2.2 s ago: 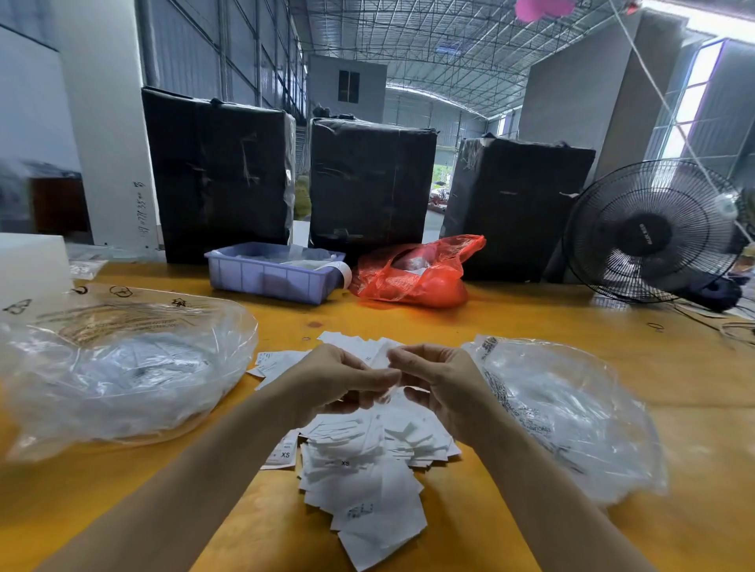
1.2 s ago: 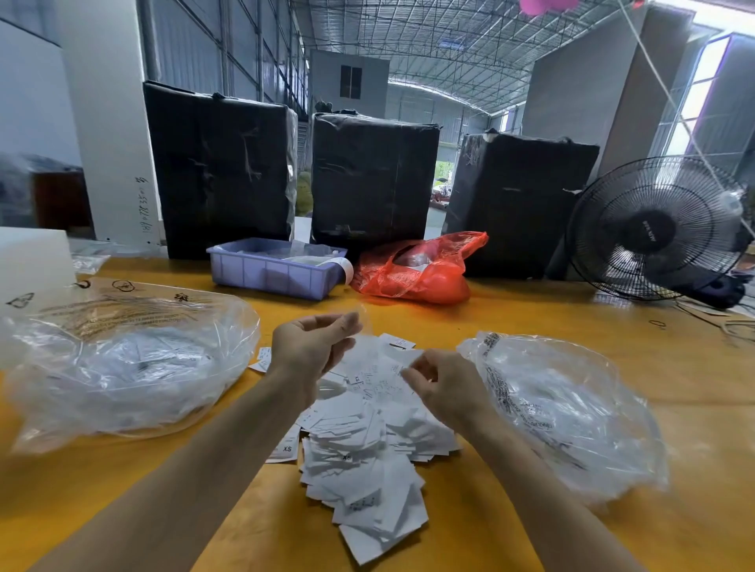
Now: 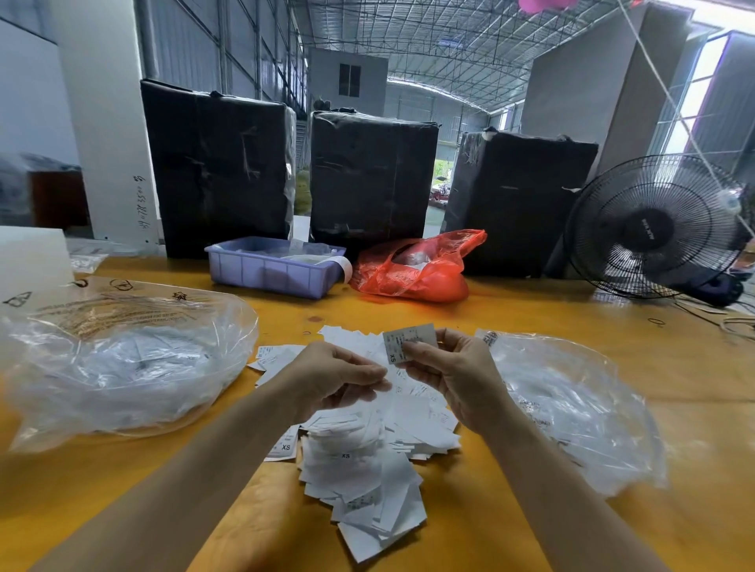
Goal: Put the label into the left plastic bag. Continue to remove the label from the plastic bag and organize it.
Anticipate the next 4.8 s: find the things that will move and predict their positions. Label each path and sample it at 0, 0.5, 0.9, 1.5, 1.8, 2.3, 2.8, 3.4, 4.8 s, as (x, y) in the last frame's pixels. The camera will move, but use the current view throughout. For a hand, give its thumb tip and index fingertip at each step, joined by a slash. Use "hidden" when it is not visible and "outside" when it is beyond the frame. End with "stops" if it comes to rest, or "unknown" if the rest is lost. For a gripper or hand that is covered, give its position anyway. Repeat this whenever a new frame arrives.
white printed label: (408, 343) (407, 344) (403, 351) (407, 346) (407, 345) (401, 353) (387, 372) (363, 374) hidden
small clear plastic sleeve: (385, 384) (384, 383) (385, 378) (387, 376) (387, 376) (383, 376) (381, 381) (363, 374) hidden
left hand: (386, 373)/(385, 376) (386, 377)/(386, 378) (384, 367)/(384, 370) (385, 369)/(386, 373) (385, 369)/(387, 373) (381, 364)/(384, 369) (391, 370)/(385, 378) (371, 331)/(380, 343) (124, 336)/(119, 334)
right hand: (401, 347)/(408, 339) (398, 346)/(405, 339) (396, 355)/(403, 348) (398, 348)/(405, 342) (399, 347)/(406, 340) (394, 357)/(401, 351) (386, 373)/(389, 359) (371, 369)/(369, 348) (522, 416)/(533, 419)

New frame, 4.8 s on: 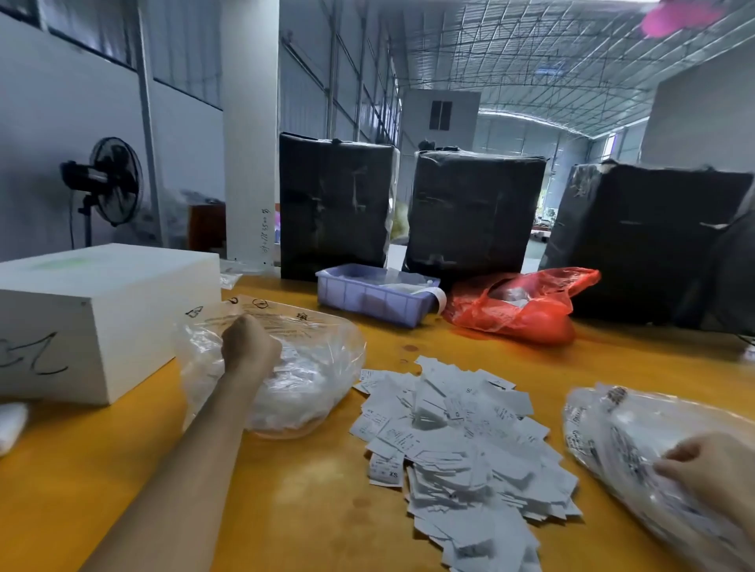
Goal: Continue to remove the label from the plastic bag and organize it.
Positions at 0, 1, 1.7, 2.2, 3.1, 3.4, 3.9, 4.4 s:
small clear plastic sleeve: hidden hidden (522, 423) (499, 419) (509, 435) (479, 419) (484, 422) (494, 424)
left hand: (261, 348)/(257, 345) (471, 390)/(464, 358) (543, 385)/(543, 421) (499, 403)/(499, 404) (514, 444)/(507, 415) (486, 399)/(478, 402) (483, 408)/(478, 403) (499, 415)/(498, 411)
right hand: (652, 492)/(670, 499) (701, 442)/(700, 444) (530, 402)/(535, 411) (697, 458)/(708, 450) (513, 429)/(511, 429) (528, 457)/(498, 423) (536, 416)/(533, 408) (535, 423)/(527, 409)

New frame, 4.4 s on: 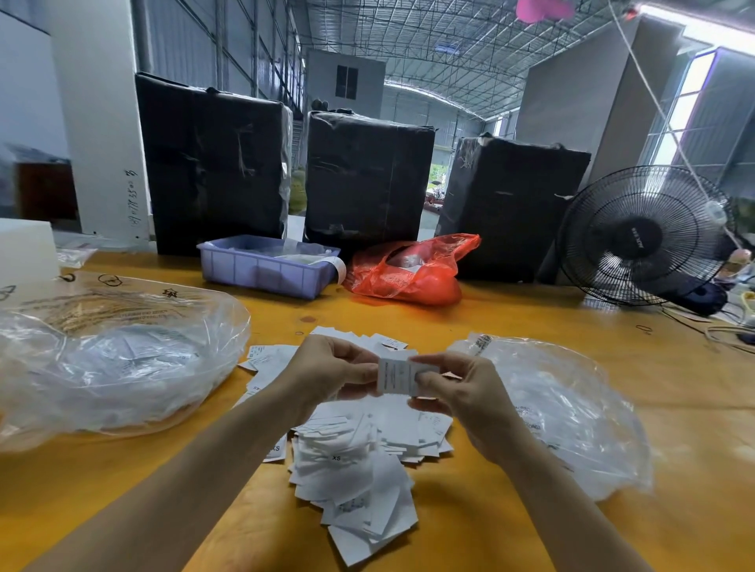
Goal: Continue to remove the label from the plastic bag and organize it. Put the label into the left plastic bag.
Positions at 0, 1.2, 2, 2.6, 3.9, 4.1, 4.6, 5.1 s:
white printed label: (407, 377) (425, 356) (420, 365) (422, 362) (386, 391) (383, 393) (381, 394) (389, 396)
small clear plastic sleeve: (376, 382) (401, 393) (395, 388) (398, 387) (386, 391) (383, 393) (381, 393) (389, 393)
left hand: (381, 373)/(380, 369) (400, 389)/(400, 381) (395, 379)/(392, 376) (395, 382)/(394, 378) (405, 376)/(399, 371) (407, 371)/(399, 370) (397, 349)/(401, 360) (393, 352)/(396, 369)

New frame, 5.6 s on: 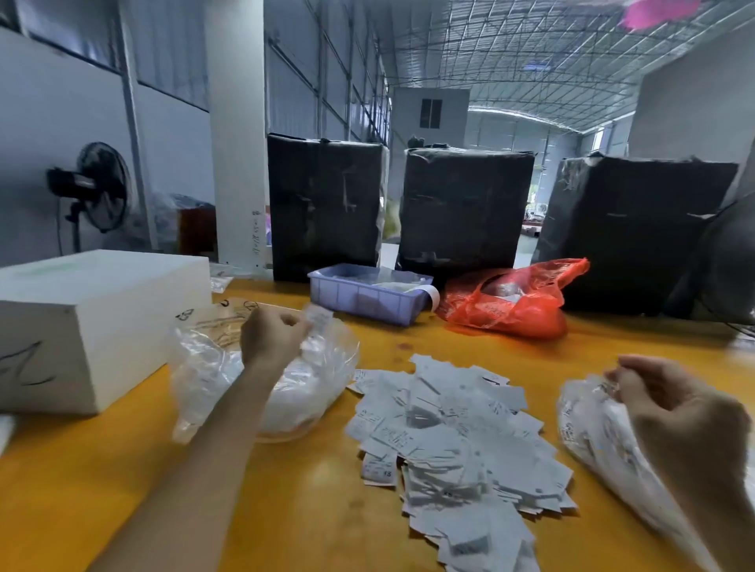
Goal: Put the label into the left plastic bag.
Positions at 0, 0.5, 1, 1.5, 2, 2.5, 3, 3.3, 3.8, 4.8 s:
small clear plastic sleeve: hidden hidden (627, 397) (517, 421) (517, 423) (505, 410) (467, 391) (471, 393) (474, 397) (485, 408)
left hand: (313, 322)/(309, 329) (321, 345)/(302, 337) (529, 396)/(514, 376) (512, 413)/(510, 408) (528, 413)/(516, 411) (506, 401)/(499, 401) (469, 369)/(464, 369) (475, 367)/(473, 376) (477, 370)/(477, 379) (488, 390)/(485, 391)
right hand: (620, 366)/(611, 355) (655, 465)/(702, 486) (632, 389)/(623, 394) (503, 444)/(502, 413) (519, 413)/(515, 426) (523, 415)/(519, 417) (488, 494)/(499, 446) (521, 445)/(539, 481) (485, 471)/(530, 489) (560, 413)/(549, 408)

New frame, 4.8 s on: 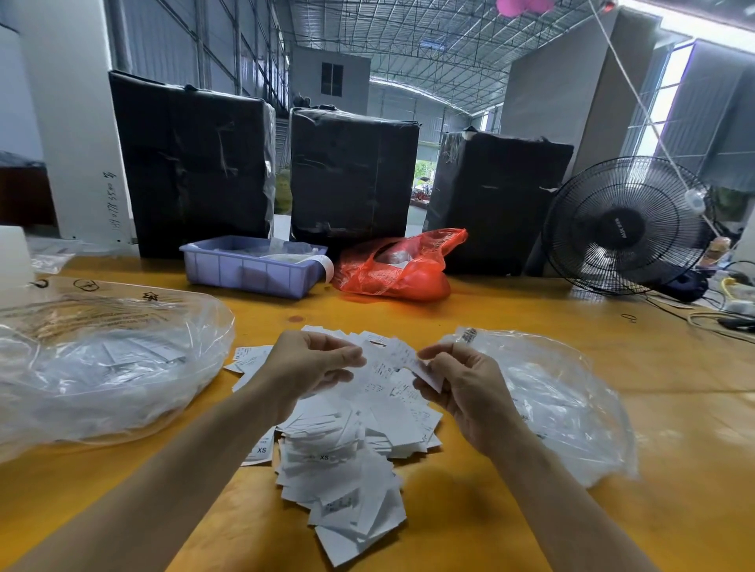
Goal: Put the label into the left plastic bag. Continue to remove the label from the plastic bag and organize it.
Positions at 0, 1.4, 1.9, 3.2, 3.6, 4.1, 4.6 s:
white printed label: (426, 372) (414, 355) (410, 358) (386, 385) (368, 388) (360, 386) (387, 376)
small clear plastic sleeve: (360, 369) (380, 387) (379, 387) (369, 393) (368, 385) (360, 385) (387, 373)
left hand: (362, 351)/(360, 353) (380, 378)/(383, 379) (380, 377)/(383, 378) (377, 362)/(376, 378) (378, 347)/(380, 368) (372, 338)/(373, 352) (380, 383)/(374, 388)
right hand: (427, 364)/(416, 360) (403, 350)/(406, 350) (400, 353)/(406, 355) (375, 385)/(380, 386) (384, 364)/(372, 372) (373, 379)/(369, 345) (423, 345)/(419, 343)

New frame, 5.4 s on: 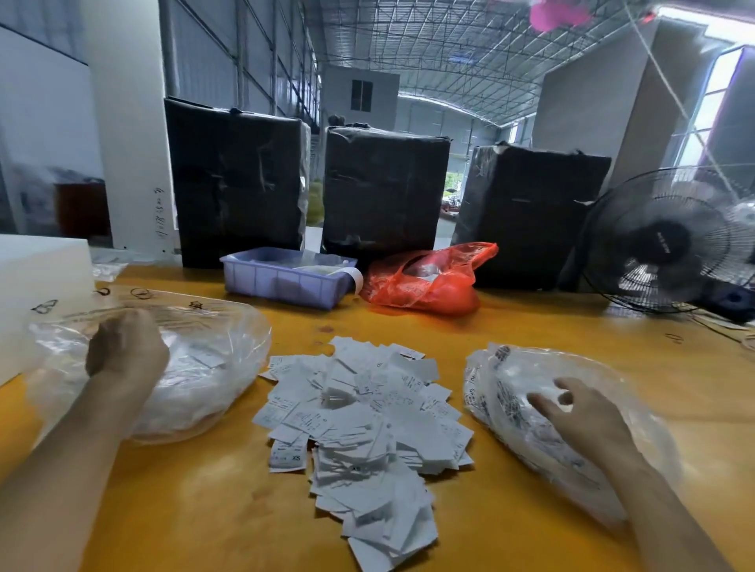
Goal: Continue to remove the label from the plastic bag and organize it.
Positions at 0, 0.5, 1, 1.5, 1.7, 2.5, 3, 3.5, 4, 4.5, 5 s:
white printed label: hidden hidden hidden hidden hidden hidden hidden hidden hidden (430, 435) (422, 371)
small clear plastic sleeve: hidden hidden (437, 384) (410, 395) (421, 404) (385, 410) (383, 418) (387, 422) (388, 424) (385, 424) (383, 393)
left hand: (139, 347)/(136, 346) (244, 311)/(229, 295) (458, 393)/(441, 350) (409, 378)/(409, 379) (421, 420)/(417, 387) (395, 401)/(393, 384) (396, 402)/(393, 391) (399, 406)/(396, 395) (398, 410)/(395, 400) (393, 406)/(394, 403) (400, 361)/(415, 368)
right hand: (528, 396)/(542, 392) (578, 386)/(576, 407) (432, 387)/(430, 399) (414, 387)/(409, 396) (410, 394)/(414, 412) (450, 435)/(470, 450) (415, 440)/(450, 446) (416, 437)/(423, 419) (416, 442)/(404, 409) (422, 419)/(430, 416) (440, 380)/(439, 383)

